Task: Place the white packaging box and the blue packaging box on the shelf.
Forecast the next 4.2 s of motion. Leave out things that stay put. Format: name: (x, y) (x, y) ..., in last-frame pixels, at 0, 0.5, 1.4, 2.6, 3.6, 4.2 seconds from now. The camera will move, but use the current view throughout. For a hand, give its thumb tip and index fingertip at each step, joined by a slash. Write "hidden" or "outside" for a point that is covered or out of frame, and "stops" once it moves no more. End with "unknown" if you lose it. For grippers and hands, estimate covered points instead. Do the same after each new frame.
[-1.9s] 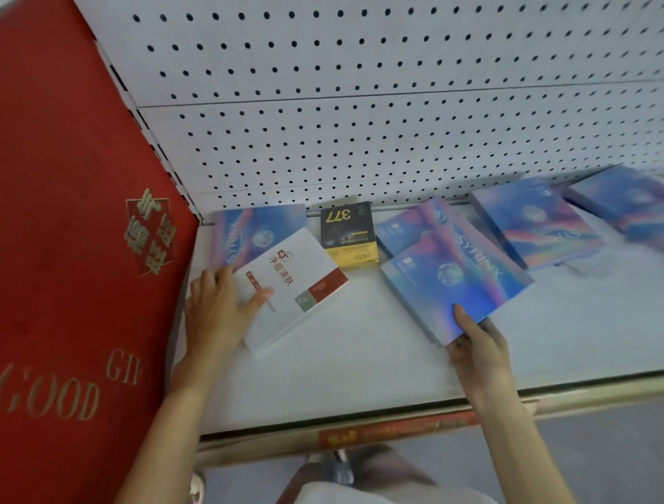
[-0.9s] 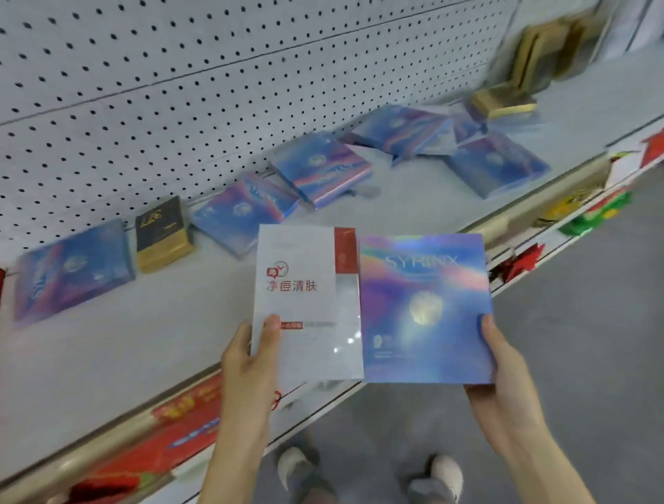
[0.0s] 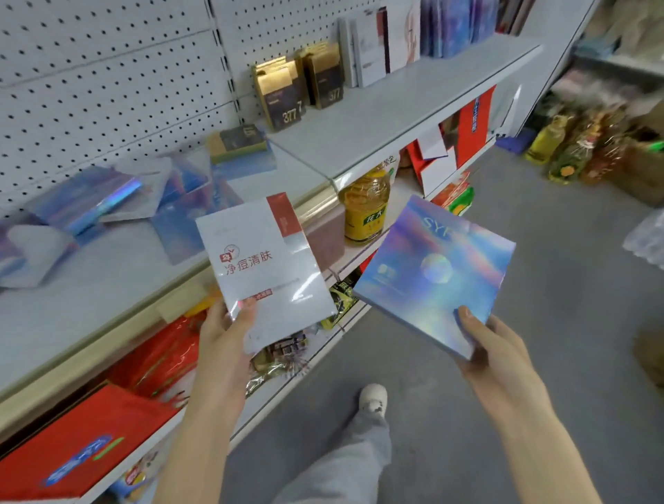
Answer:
white box with red corner: (266, 270) (375, 149) (424, 83) (360, 62) (369, 54) (369, 54)
iridescent blue SYRINX box: (436, 272) (500, 122) (501, 36) (432, 22) (491, 0) (478, 3)
left hand: (254, 299)/(253, 279) (361, 154)/(358, 149) (425, 94)/(417, 94) (360, 73)/(347, 68) (466, 55)/(461, 49) (452, 49)/(448, 40)
right hand: (457, 314)/(443, 299) (506, 170)/(496, 166) (501, 67)/(488, 69) (440, 51)/(430, 54) (487, 32)/(482, 24) (467, 36)/(474, 37)

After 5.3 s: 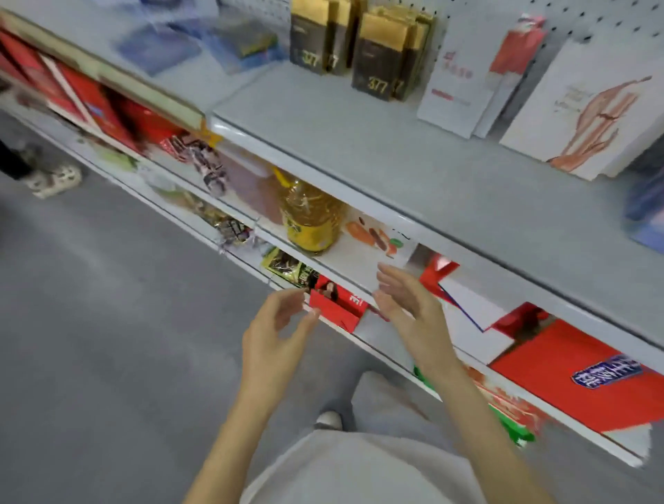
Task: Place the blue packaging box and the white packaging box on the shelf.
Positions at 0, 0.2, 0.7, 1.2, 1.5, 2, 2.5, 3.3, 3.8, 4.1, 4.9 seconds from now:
iridescent blue SYRINX box: (158, 49) (158, 49) (158, 49) (158, 49) (158, 49) (165, 45) (141, 19) outside outside outside (60, 53)
white box with red corner: hidden hidden outside outside outside outside outside outside outside outside (73, 66)
left hand: (317, 311)/(313, 294) (249, 286)/(243, 271) (159, 140)/(147, 123) (109, 63)/(99, 44) (112, 23)/(111, 16) (140, 33)/(141, 38) (100, 1)/outside outside outside outside (29, 37)/(41, 39)
right hand: (370, 293)/(374, 266) (306, 261)/(304, 239) (189, 107)/(188, 93) (171, 46)/(175, 35) (173, 40)/(180, 30) (166, 33)/(183, 10) (149, 10)/(160, 1) outside outside outside (6, 65)/(68, 80)

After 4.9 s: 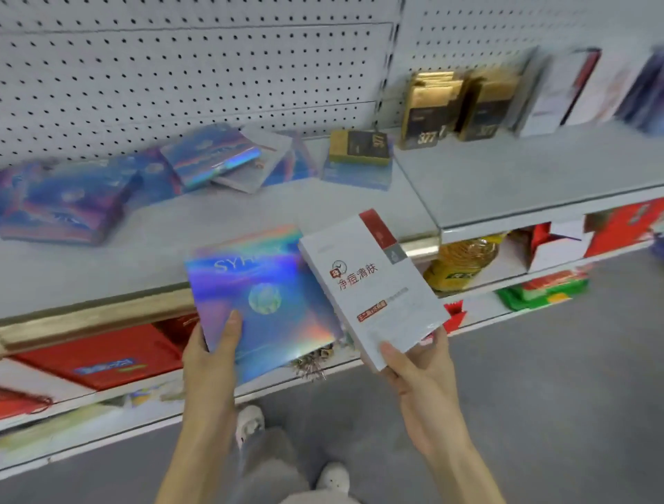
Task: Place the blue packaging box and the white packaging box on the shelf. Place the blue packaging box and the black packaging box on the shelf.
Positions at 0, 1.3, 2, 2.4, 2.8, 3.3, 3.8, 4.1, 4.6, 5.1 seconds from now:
iridescent blue SYRINX box: (264, 301) (569, 132) (559, 144) (559, 130) (651, 108) outside outside outside outside hidden
white box with red corner: (371, 288) (604, 148) (540, 110) (534, 109) (518, 115) stops
left hand: (233, 313)/(234, 305) (553, 142)/(555, 138) (545, 153)/(550, 153) (544, 137)/(543, 138) (647, 107)/(632, 110) outside outside outside outside outside/(661, 202)
right hand: (378, 347)/(413, 302) (634, 150)/(616, 150) (565, 115)/(567, 114) (566, 117)/(569, 124) (658, 127)/(650, 126) outside outside outside outside outside

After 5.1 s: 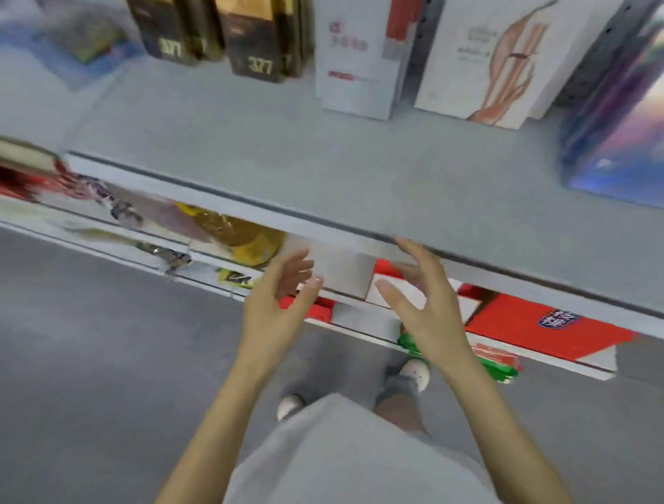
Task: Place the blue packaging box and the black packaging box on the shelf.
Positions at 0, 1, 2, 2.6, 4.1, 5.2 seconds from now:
left hand: (321, 281)/(313, 254) outside outside outside outside outside
right hand: (375, 284)/(390, 239) outside outside outside outside outside

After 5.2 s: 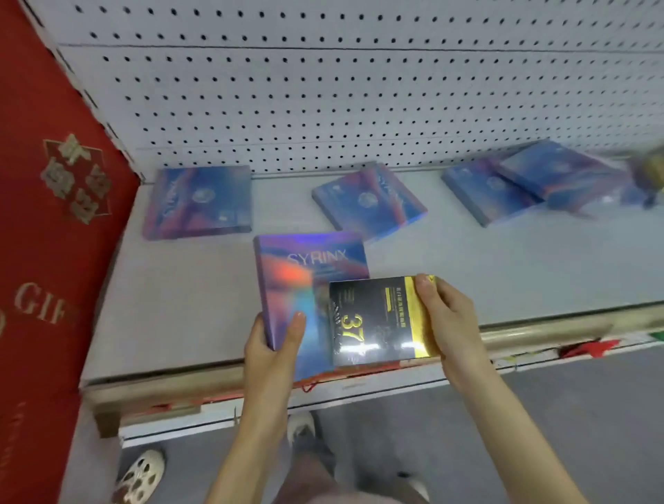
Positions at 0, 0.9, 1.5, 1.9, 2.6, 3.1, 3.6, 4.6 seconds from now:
iridescent blue SYRINX box: (301, 291) outside outside outside outside outside outside outside
black and gold 377 box: (382, 319) outside outside outside outside outside stops
left hand: (306, 310)/(298, 305) outside outside outside outside outside outside outside
right hand: (418, 276)/(406, 294) outside outside outside outside outside outside outside

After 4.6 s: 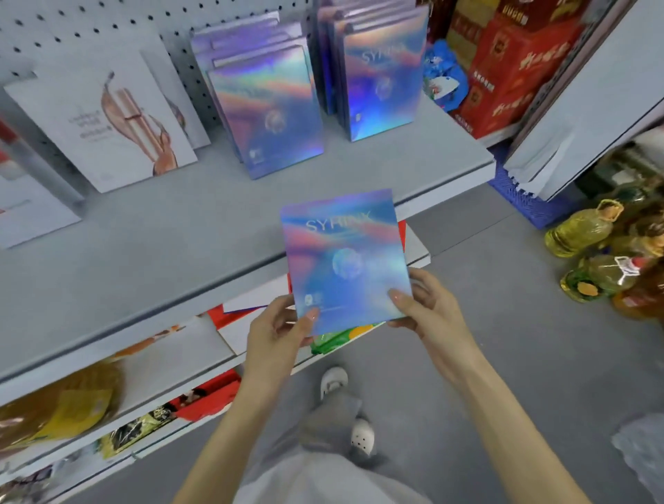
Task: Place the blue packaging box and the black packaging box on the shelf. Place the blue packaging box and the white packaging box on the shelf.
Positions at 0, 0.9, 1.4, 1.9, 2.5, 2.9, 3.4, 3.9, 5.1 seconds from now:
iridescent blue SYRINX box: (347, 261) (290, 114) (290, 109) (289, 112) hidden hidden hidden hidden hidden
left hand: (312, 309)/(311, 300) (279, 177)/(271, 164) (275, 167)/(241, 166) (235, 269)/(216, 259) outside outside outside outside outside
right hand: (391, 293)/(393, 275) (324, 150)/(329, 134) (323, 147)/(327, 127) (301, 202)/(302, 175) outside outside outside outside outside

